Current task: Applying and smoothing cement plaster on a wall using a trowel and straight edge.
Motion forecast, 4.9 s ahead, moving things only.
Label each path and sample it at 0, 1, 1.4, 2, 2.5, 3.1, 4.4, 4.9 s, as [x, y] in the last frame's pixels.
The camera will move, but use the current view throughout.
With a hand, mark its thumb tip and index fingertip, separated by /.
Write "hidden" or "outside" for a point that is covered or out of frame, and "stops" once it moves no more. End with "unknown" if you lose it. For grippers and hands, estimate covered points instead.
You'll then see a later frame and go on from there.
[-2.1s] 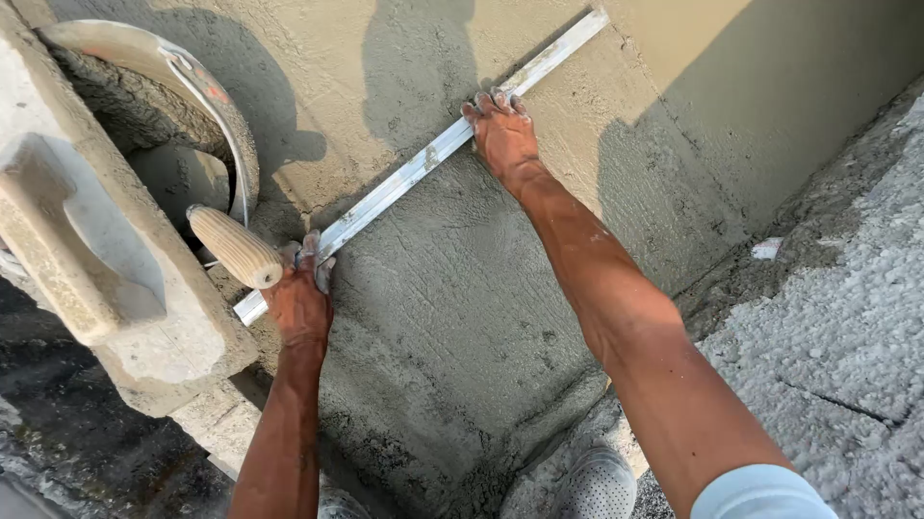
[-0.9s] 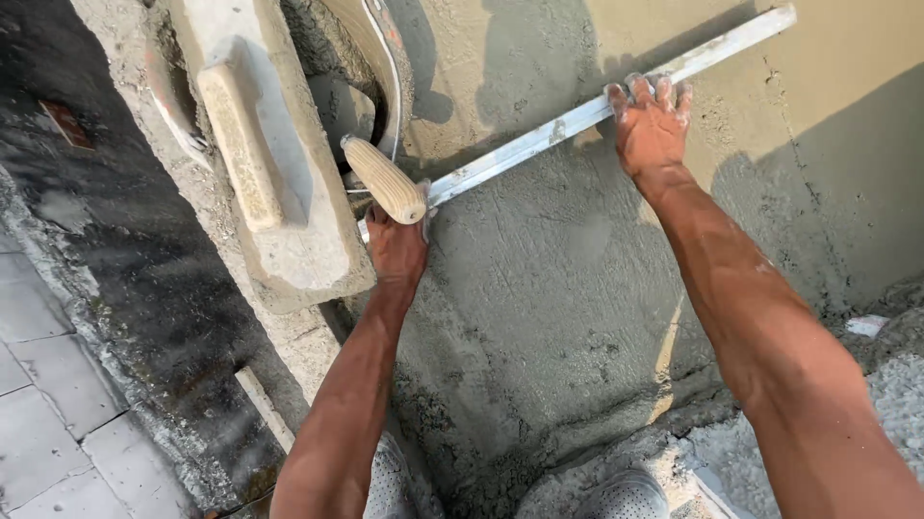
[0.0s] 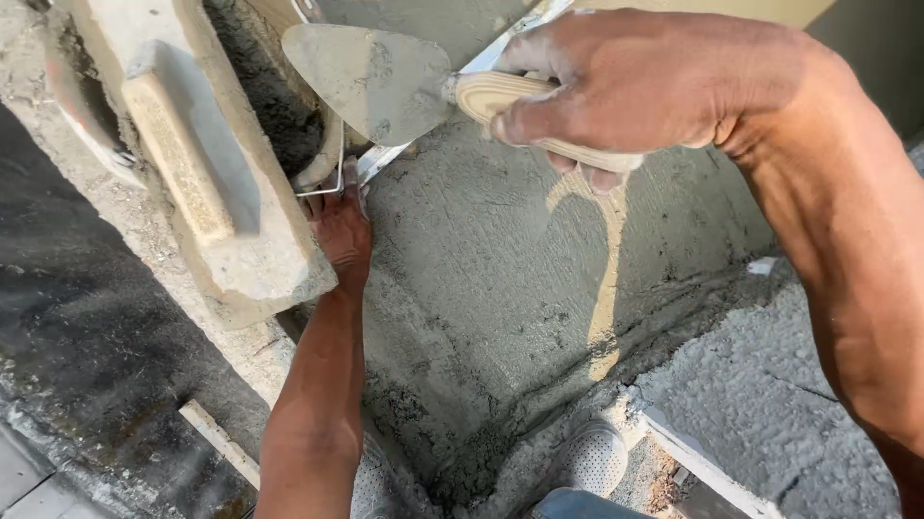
aluminium straight edge: [465, 75] [448, 76] [451, 68] [460, 84] [471, 88] [469, 99] [467, 81] [465, 83]
pointed trowel with wooden handle: [448, 89] [736, 234] [717, 248] [649, 312] [535, 229] [528, 251] [660, 87] [637, 118]
left hand: [348, 192]/[347, 160] [391, 175]/[359, 132] [393, 176]/[357, 130] [396, 180]/[363, 138] [392, 187]/[370, 146] [388, 193]/[365, 152] [392, 179]/[362, 140] [393, 176]/[365, 136]
right hand: [506, 121]/[514, 107] [715, 228]/[704, 231] [700, 244]/[690, 246] [621, 320]/[617, 316] [514, 274]/[535, 256] [534, 269]/[532, 262] [686, 110]/[670, 119] [645, 125]/[632, 138]

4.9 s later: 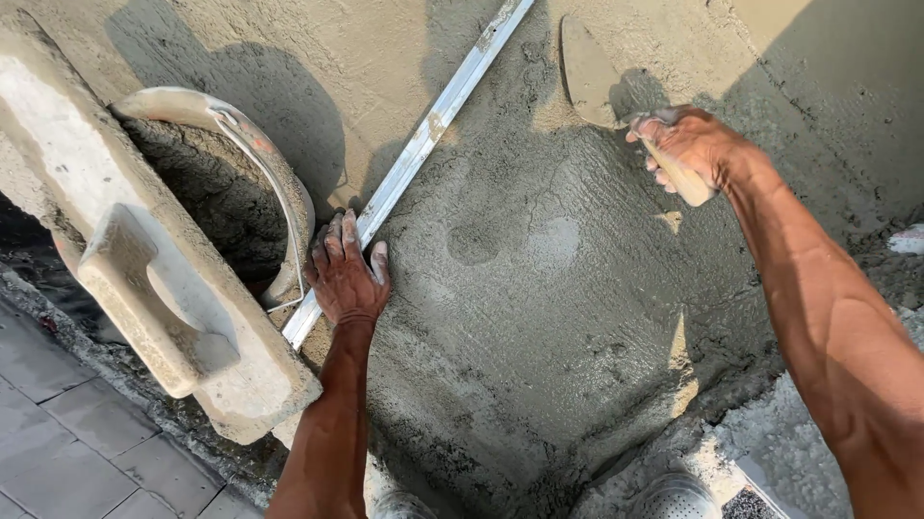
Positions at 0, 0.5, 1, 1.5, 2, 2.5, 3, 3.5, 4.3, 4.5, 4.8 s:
aluminium straight edge: [430, 130] [430, 136] [432, 138] [430, 128] [381, 195] [374, 203] [402, 157] [409, 146] [415, 132] stops
pointed trowel with wooden handle: [624, 118] [479, 275] [553, 254] [685, 197] [584, 393] [622, 403] [597, 362] [554, 219] [433, 335] [454, 319] [477, 257]
left hand: [380, 242]/[346, 211] [374, 255]/[349, 215] [373, 254]/[349, 214] [379, 240]/[351, 203] [380, 237]/[348, 202] [385, 238]/[348, 202] [381, 242]/[345, 204] [371, 242]/[344, 204] [360, 236]/[347, 205] stops
right hand: [636, 123]/[630, 136] [489, 304]/[497, 298] [589, 281]/[588, 281] [698, 245]/[715, 231] [603, 381]/[591, 378] [662, 420]/[633, 390] [651, 386]/[637, 355] [578, 264]/[594, 236] [432, 359]/[448, 354] [483, 353]/[485, 325] [502, 289]/[513, 294]

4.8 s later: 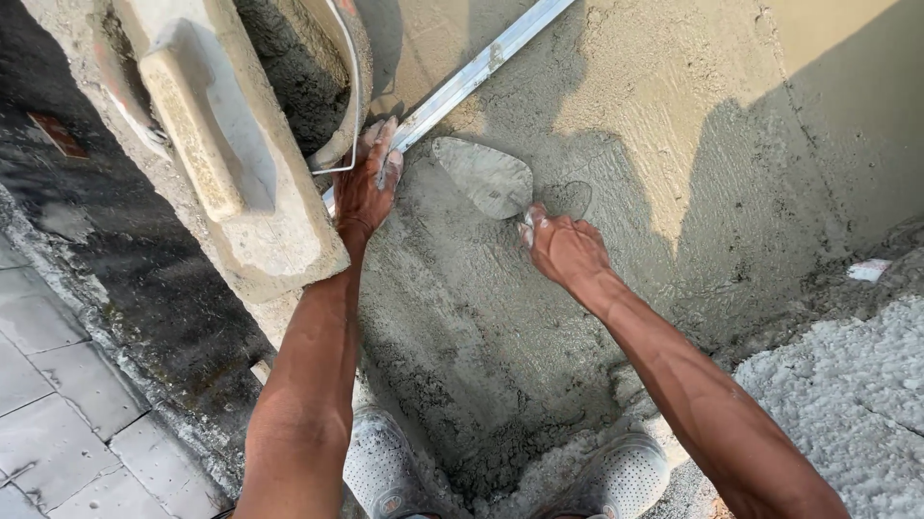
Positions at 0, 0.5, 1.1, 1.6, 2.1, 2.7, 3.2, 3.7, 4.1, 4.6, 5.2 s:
aluminium straight edge: [491, 58] [488, 43] [485, 42] [488, 53] [453, 92] [485, 51] [519, 18] [505, 36] [503, 39] [493, 50] [500, 45]
pointed trowel with wooden handle: [513, 202] [601, 172] [705, 136] [635, 131] [696, 315] [691, 342] [756, 107] [695, 120] [711, 169] [647, 59] [662, 150]
left hand: [398, 157]/[392, 120] [396, 152]/[385, 115] [399, 157]/[384, 115] [401, 161]/[386, 116] [413, 167]/[398, 118] [413, 162]/[390, 114] [409, 169]/[386, 120] [409, 174]/[384, 124] stops
right hand: [530, 238]/[537, 248] [626, 197]/[639, 194] [720, 176]/[716, 177] [636, 182]/[667, 168] [723, 332]/[716, 304] [734, 345]/[723, 327] [760, 155]/[755, 159] [689, 145]/[697, 161] [711, 173]/[692, 188] [648, 61]/[635, 85] [653, 170]/[658, 187]

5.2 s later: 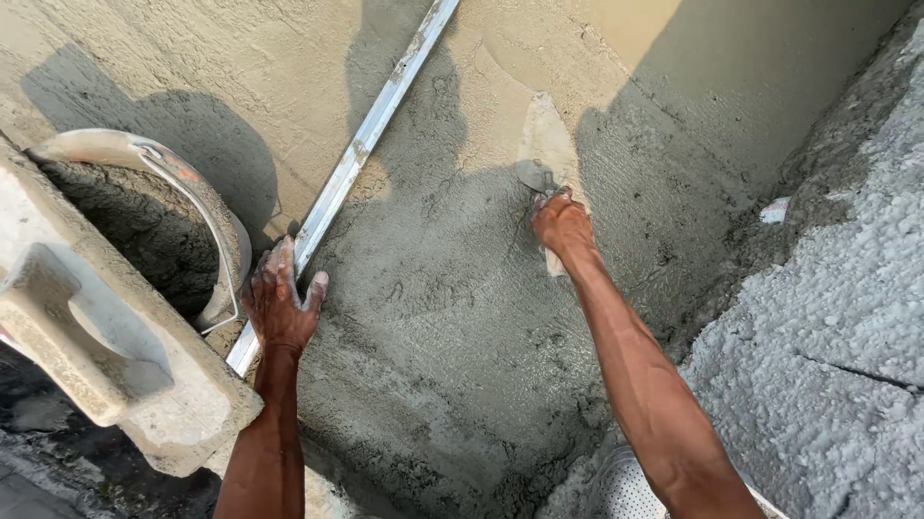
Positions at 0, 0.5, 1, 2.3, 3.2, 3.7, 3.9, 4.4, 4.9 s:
aluminium straight edge: [365, 141] [355, 171] [335, 151] [419, 214] [472, 263] [424, 219] [453, 260] [456, 248] [508, 273]
pointed trowel with wooden handle: [549, 176] [411, 217] [115, 290] [175, 278] stops
left hand: [328, 278]/[287, 242] [334, 276]/[295, 237] [332, 271]/[297, 242] [341, 311]/[326, 284] [401, 349]/[386, 325] [360, 317]/[341, 294] [382, 344]/[367, 320] [372, 341]/[367, 309] [429, 374]/[424, 340]
right hand: [544, 199]/[556, 210] [429, 271]/[439, 243] [139, 329]/[176, 297] [482, 176]/[455, 165] [529, 220]/[510, 208] [476, 164]/[456, 159] [524, 205]/[497, 194] [514, 198]/[500, 187] [568, 228]/[550, 214]

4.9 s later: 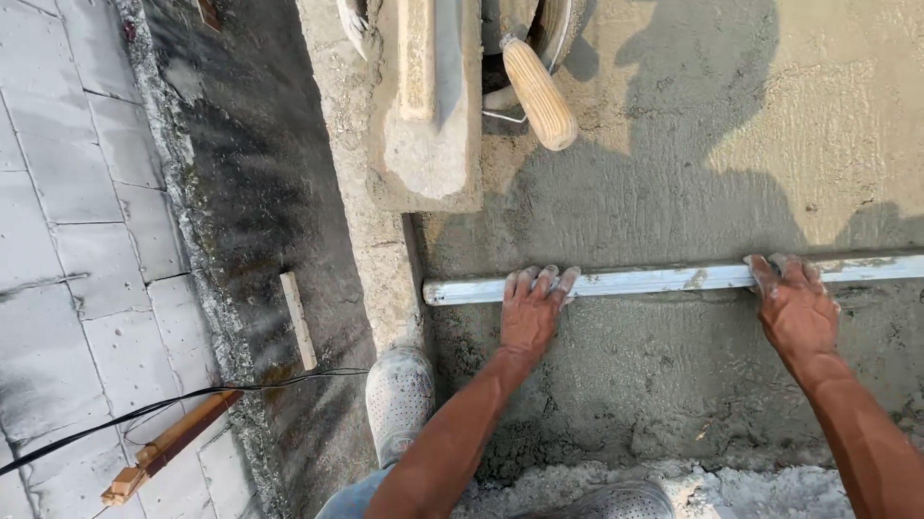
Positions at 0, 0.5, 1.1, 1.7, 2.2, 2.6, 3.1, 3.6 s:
aluminium straight edge: [686, 278] [669, 194] [663, 294] [674, 304] [689, 401] [696, 315] [689, 421] [708, 339]
left hand: [549, 299]/[573, 270] [539, 240]/[550, 207] [553, 304]/[568, 277] [551, 326]/[566, 298] [579, 407]/[594, 384] [582, 343]/[587, 312] [584, 435]/[592, 412] [586, 356]/[592, 331]
right hand: [764, 287]/[757, 262] [767, 189]/[744, 162] [750, 311]/[744, 278] [759, 316]/[747, 283] [776, 416]/[759, 378] [773, 327]/[763, 296] [791, 438]/[747, 402] [798, 365]/[771, 324]

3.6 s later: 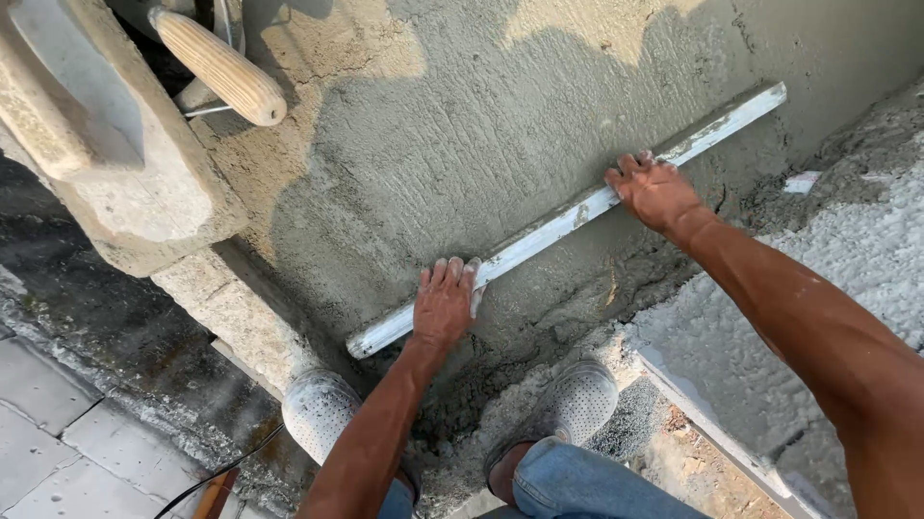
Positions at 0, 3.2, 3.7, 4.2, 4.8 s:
aluminium straight edge: [575, 216] [436, 28] stops
pointed trowel with wooden handle: [170, 29] [726, 148] [719, 159] [657, 182] [637, 227]
long plastering float with handle: [94, 108] [94, 108] [111, 91] [134, 67] [485, 219]
right hand: [646, 199]/[613, 176] [711, 145]/[698, 148] [703, 158]/[687, 164] [641, 184]/[628, 184] [609, 229]/[591, 234]

